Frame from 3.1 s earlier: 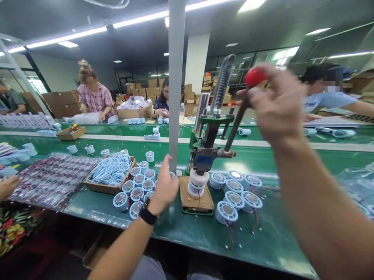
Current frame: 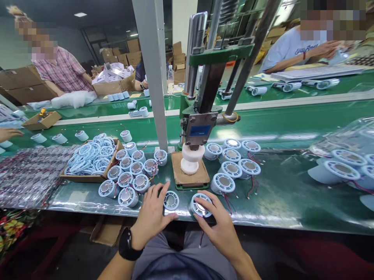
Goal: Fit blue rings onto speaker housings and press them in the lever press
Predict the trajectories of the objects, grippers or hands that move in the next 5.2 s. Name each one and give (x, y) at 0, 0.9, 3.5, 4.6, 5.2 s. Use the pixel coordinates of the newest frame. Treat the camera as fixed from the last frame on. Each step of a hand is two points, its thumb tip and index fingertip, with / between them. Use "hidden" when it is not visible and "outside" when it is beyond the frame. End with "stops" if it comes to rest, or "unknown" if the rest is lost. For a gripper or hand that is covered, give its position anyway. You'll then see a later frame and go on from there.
press lever with red knob: (250, 58) (250, 58) (235, 62) (252, 44) (252, 44)
blue speaker housing: (201, 205) (178, 202) (188, 164) (194, 165) (289, 190)
blue plastic ring: (171, 201) (178, 198) (188, 159) (194, 161) (292, 186)
left hand: (171, 211)/(168, 184) (177, 205)/(176, 180) (156, 126)/(154, 127) (112, 153)/(107, 157) (147, 223)/(157, 221)
right hand: (199, 211)/(194, 200) (180, 205)/(188, 180) outside (190, 170)/(207, 153) (207, 201)/(199, 185)

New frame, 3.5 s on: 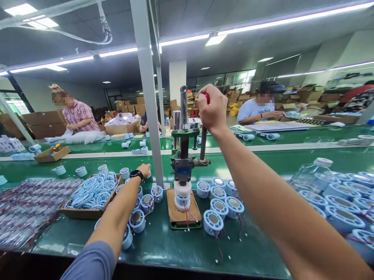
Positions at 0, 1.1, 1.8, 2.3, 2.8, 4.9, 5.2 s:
blue speaker housing: (182, 200) (185, 199) (264, 226) stops
blue speaker housing: hidden (158, 224) (158, 224) (176, 246) (170, 244) (183, 198) (183, 198)
blue plastic ring: (182, 194) (185, 195) (271, 224) stops
blue plastic ring: hidden hidden (149, 253) (150, 246) (170, 242) (183, 193) (183, 193)
left hand: (156, 162)/(154, 163) (115, 184)/(110, 188) (139, 266)/(149, 263) (150, 255)/(152, 241) (167, 251)/(171, 222) unknown
right hand: (202, 93)/(197, 97) (181, 204)/(194, 188) (196, 234)/(187, 215) (173, 256)/(167, 241) (174, 248)/(177, 222) (204, 89)/(198, 96) (208, 101)/(206, 88)

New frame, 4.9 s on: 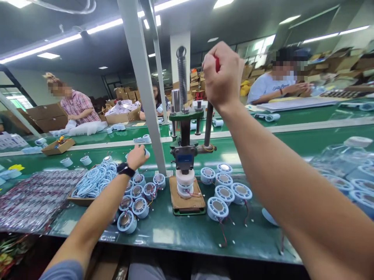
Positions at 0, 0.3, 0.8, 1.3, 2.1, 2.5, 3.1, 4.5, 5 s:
blue speaker housing: (185, 187) (185, 187) (186, 189) (215, 195) (284, 208) (284, 208) hidden hidden hidden
blue speaker housing: hidden (163, 231) (164, 204) (164, 204) (160, 205) (194, 235) (178, 229) (186, 189) (180, 191)
blue plastic ring: (185, 182) (185, 182) (186, 185) (215, 191) (286, 206) (286, 206) hidden hidden hidden
blue plastic ring: hidden hidden hidden (96, 166) (152, 242) (165, 231) (177, 225) (186, 184) (185, 184)
right hand: (207, 59)/(200, 70) (212, 73)/(209, 56) (178, 185)/(197, 169) unknown

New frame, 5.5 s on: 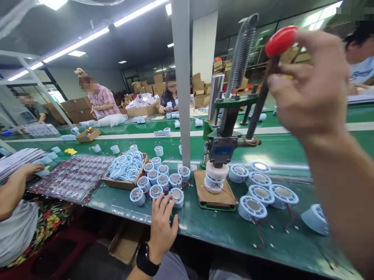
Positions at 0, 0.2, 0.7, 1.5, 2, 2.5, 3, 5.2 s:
blue speaker housing: (214, 183) (214, 183) (228, 203) (340, 227) stops
blue speaker housing: (176, 198) (185, 196) (185, 196) (185, 196) (227, 226) (229, 222) (209, 217) (214, 182)
blue plastic ring: (214, 178) (214, 178) (228, 200) (346, 224) stops
blue plastic ring: hidden hidden hidden (190, 221) (189, 219) (196, 214) (208, 214) (214, 177)
left hand: (171, 213)/(176, 200) (175, 215)/(180, 199) (132, 159)/(129, 163) (183, 216)/(189, 210) (190, 227)/(189, 209) (195, 225)/(199, 201) (205, 224)/(203, 190) (173, 212)/(175, 195)

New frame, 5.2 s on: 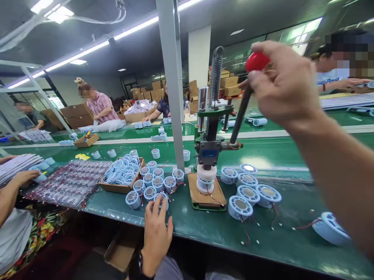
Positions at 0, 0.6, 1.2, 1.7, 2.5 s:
blue speaker housing: (205, 184) (206, 185) (291, 214) (285, 213) (285, 213)
blue speaker housing: (161, 201) (182, 198) (182, 198) (180, 198) (200, 221)
blue plastic ring: (205, 179) (207, 181) (292, 212) (289, 211) (289, 211)
blue plastic ring: hidden hidden (134, 172) (172, 217) (177, 215)
left hand: (167, 214)/(169, 197) (140, 176)/(145, 172) (138, 175)/(140, 171) (172, 224)/(174, 210) (178, 223)/(175, 201)
right hand: (251, 82)/(249, 55) (198, 177)/(220, 165) (283, 210)/(299, 196) (177, 205)/(175, 196) (198, 223)/(201, 208)

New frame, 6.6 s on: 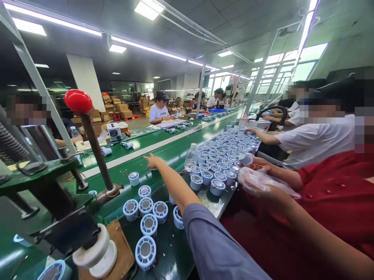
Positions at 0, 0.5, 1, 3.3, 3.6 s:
right hand: (146, 166)/(147, 161) (141, 183)/(132, 173) (161, 203)/(148, 192) unknown

